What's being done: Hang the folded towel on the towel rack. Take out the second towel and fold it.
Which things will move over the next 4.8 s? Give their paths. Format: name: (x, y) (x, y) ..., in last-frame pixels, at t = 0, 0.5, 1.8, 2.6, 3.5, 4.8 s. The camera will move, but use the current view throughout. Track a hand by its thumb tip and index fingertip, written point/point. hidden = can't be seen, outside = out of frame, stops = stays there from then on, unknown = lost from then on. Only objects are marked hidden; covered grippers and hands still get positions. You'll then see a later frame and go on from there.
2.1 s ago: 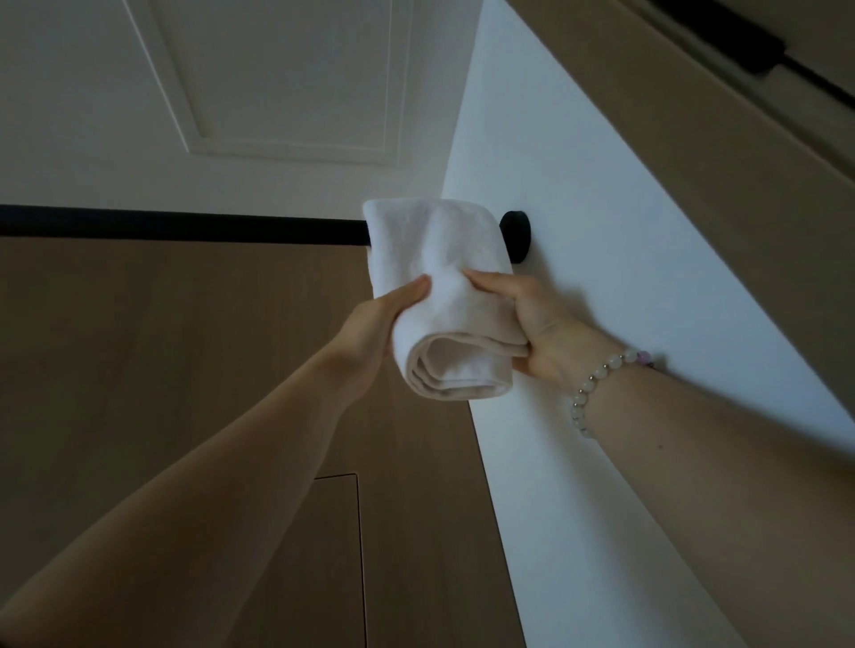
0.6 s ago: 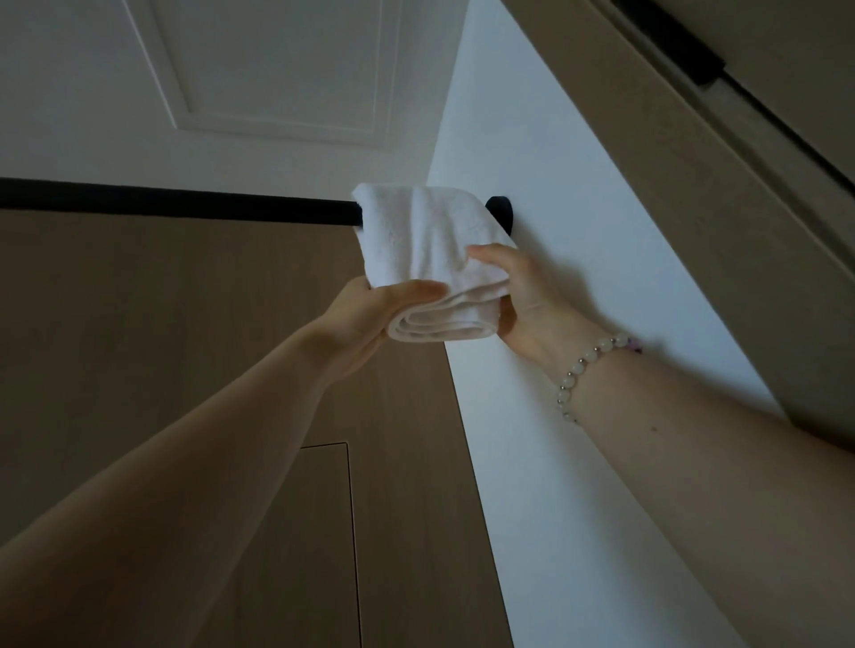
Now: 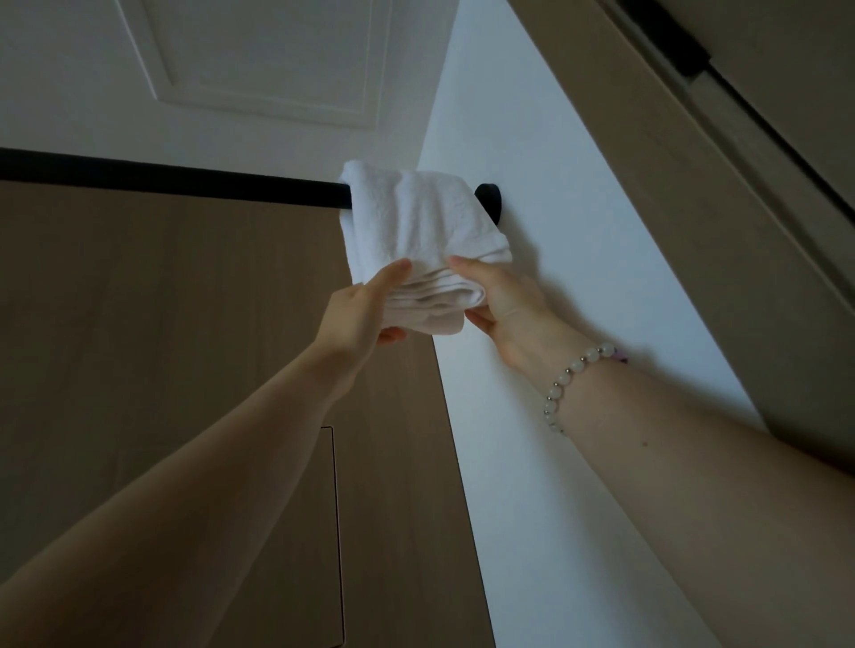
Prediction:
folded white towel: (418, 243) (423, 242) (417, 237) (377, 371) hidden hidden
left hand: (407, 261)/(418, 286) (414, 236)/(411, 255) (415, 264)/(398, 259) outside unknown
right hand: (438, 261)/(449, 272) (441, 269)/(454, 278) (458, 255)/(467, 282) outside unknown

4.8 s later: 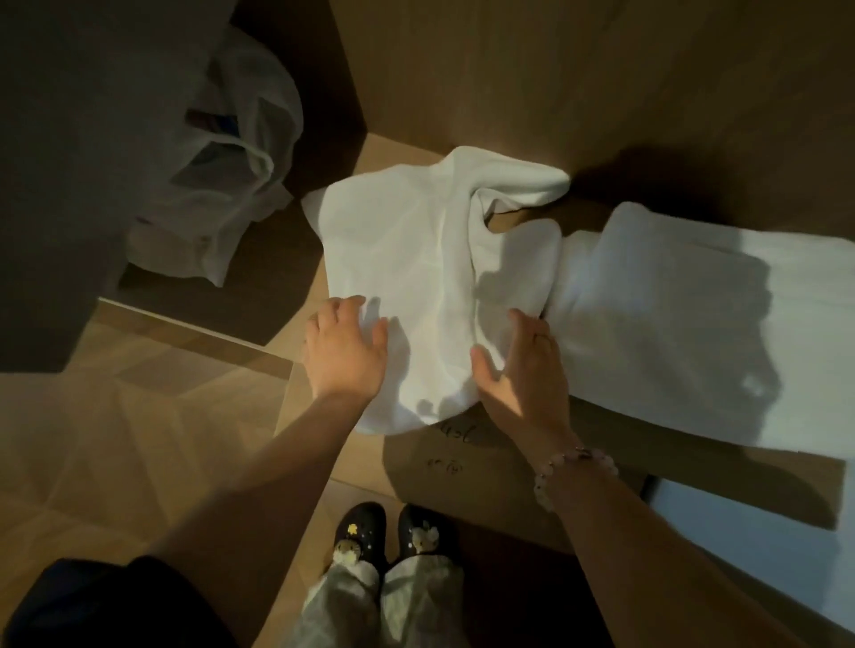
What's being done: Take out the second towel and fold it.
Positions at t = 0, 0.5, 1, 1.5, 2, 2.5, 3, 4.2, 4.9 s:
white hand towel: (427, 274) (437, 272) (448, 293) hidden hidden hidden hidden hidden hidden
left hand: (381, 315)/(358, 296) (402, 321)/(384, 286) (410, 288)/(420, 268) unknown
right hand: (473, 348)/(506, 309) (460, 336)/(476, 327) (483, 302)/(504, 284) unknown

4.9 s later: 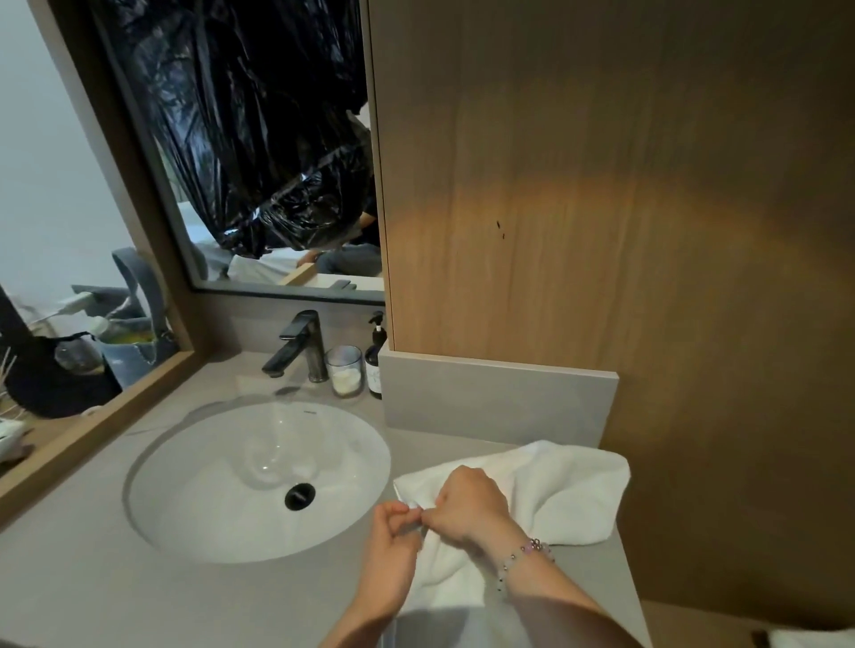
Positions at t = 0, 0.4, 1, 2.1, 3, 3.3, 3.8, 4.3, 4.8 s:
white hand towel: (514, 514) (483, 536) (462, 504) (484, 520) (457, 523) (454, 527) (402, 506) (419, 526) (425, 523)
left hand: (419, 538)/(414, 518) (433, 530)/(419, 558) (359, 458)/(377, 469) (378, 412)/(399, 417) (436, 388)/(450, 395) (434, 389)/(422, 417) (323, 363)/(336, 383) (435, 410)/(438, 405) (434, 402)/(422, 437)
right hand: (419, 512)/(453, 512) (488, 459)/(487, 480) (550, 463)/(549, 438) (434, 430)/(466, 451) (435, 404)/(424, 420) (444, 423)/(444, 437) (495, 444)/(491, 464) (431, 402)/(451, 457) (462, 422)/(485, 455)

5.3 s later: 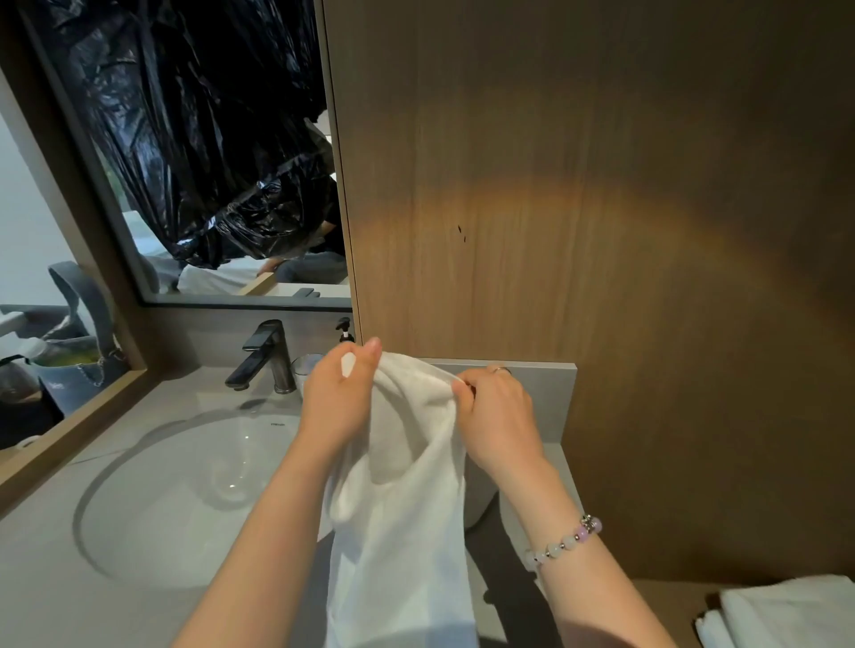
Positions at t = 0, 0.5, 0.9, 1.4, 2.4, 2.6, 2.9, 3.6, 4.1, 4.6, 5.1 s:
white hand towel: (403, 494) (411, 486) (414, 493) (400, 483) (405, 480) (404, 481) (397, 476) (393, 488) stops
left hand: (370, 334)/(371, 368) (370, 349)/(372, 353) (396, 366)/(409, 384) (286, 354)/(303, 380) (398, 390)/(404, 404) (393, 393)/(396, 395) (388, 426)/(374, 381) (402, 409)/(410, 390) (422, 408)/(427, 397) (432, 429)/(424, 391) (421, 413)/(408, 389)
right hand: (463, 373)/(455, 398) (482, 368)/(472, 395) (439, 376)/(449, 406) (482, 399)/(512, 434) (469, 419)/(474, 433) (480, 422)/(474, 421) (458, 462)/(432, 413) (413, 436)/(419, 431) (410, 423)/(416, 424) (417, 413)/(428, 418) (419, 399)/(431, 423)

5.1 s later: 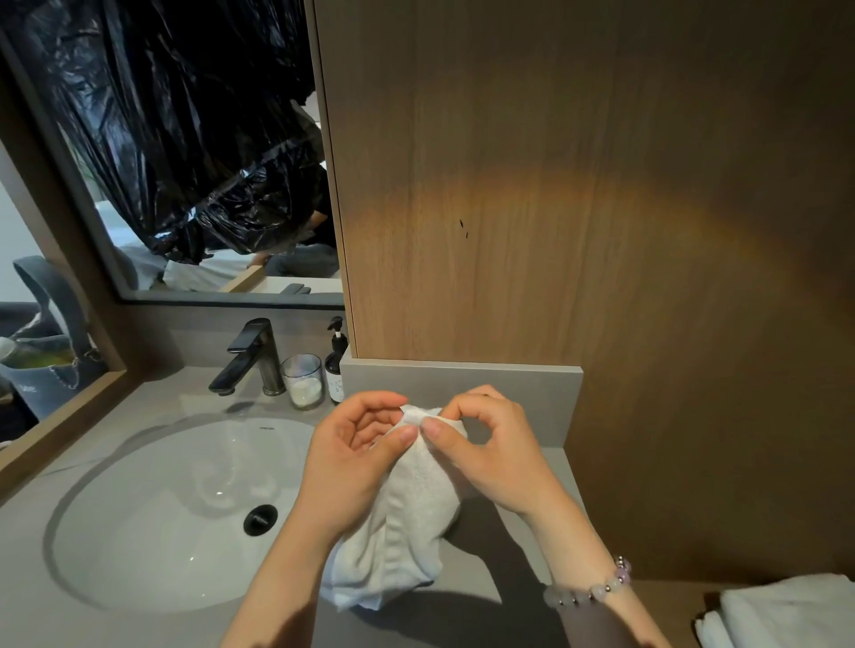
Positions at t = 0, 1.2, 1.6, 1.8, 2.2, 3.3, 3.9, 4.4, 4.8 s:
white hand towel: (398, 514) (382, 517) (400, 506) (407, 484) (408, 467) (403, 488) (444, 450) (424, 460) (402, 465)
left hand: (422, 431)/(409, 404) (369, 402)/(363, 386) (351, 357)/(365, 343) (363, 305)/(378, 291) (343, 242)/(357, 224) (323, 297)/(339, 284) (321, 238)/(333, 225) (311, 258)/(321, 247) (283, 279)/(294, 267)
right hand: (422, 419)/(434, 443) (381, 418)/(404, 460) (390, 414)/(425, 451) (397, 374)/(463, 398) (442, 366)/(506, 382) (487, 415)/(524, 446) (548, 348)/(583, 377) (548, 412)/(597, 426) (549, 418)/(593, 445)

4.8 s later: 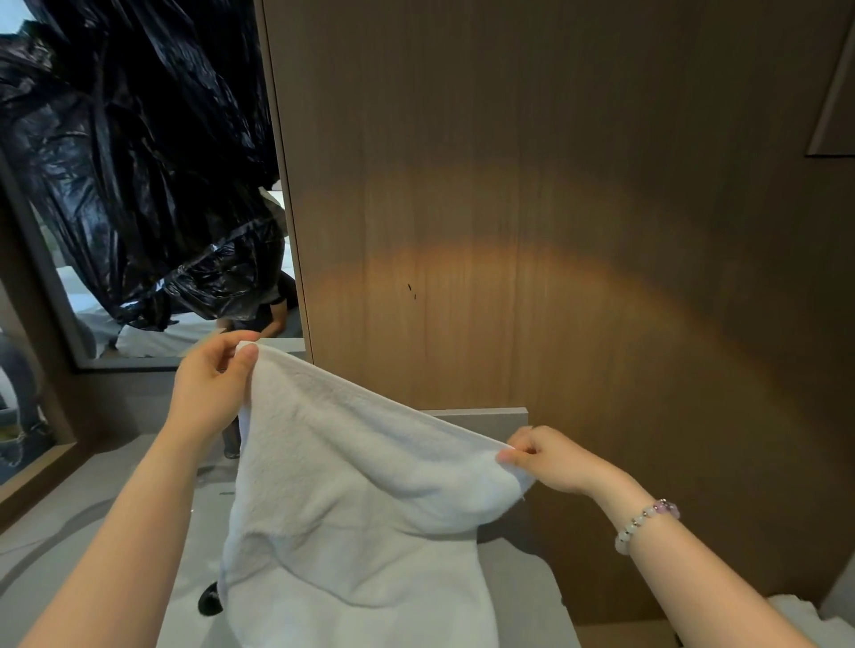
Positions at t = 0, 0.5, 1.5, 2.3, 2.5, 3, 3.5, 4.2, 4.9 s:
white hand towel: (361, 508) (379, 506) (368, 506) (401, 519) (400, 530) (405, 566) outside outside (423, 620)
left hand: (250, 342)/(260, 331) (248, 350)/(260, 341) (230, 349)/(240, 340) (239, 361)/(241, 352) (239, 374)/(244, 361) (200, 370)/(210, 353) (77, 541)/(105, 497) (200, 499)/(206, 472) (294, 479)/(288, 475)
right hand: (493, 454)/(532, 475) (527, 416)/(526, 441) (530, 442)/(519, 458) (533, 392)/(544, 417) (551, 401)/(549, 406) (615, 408)/(622, 397) (812, 577)/outside (663, 522)/(664, 506) (537, 472)/(544, 470)

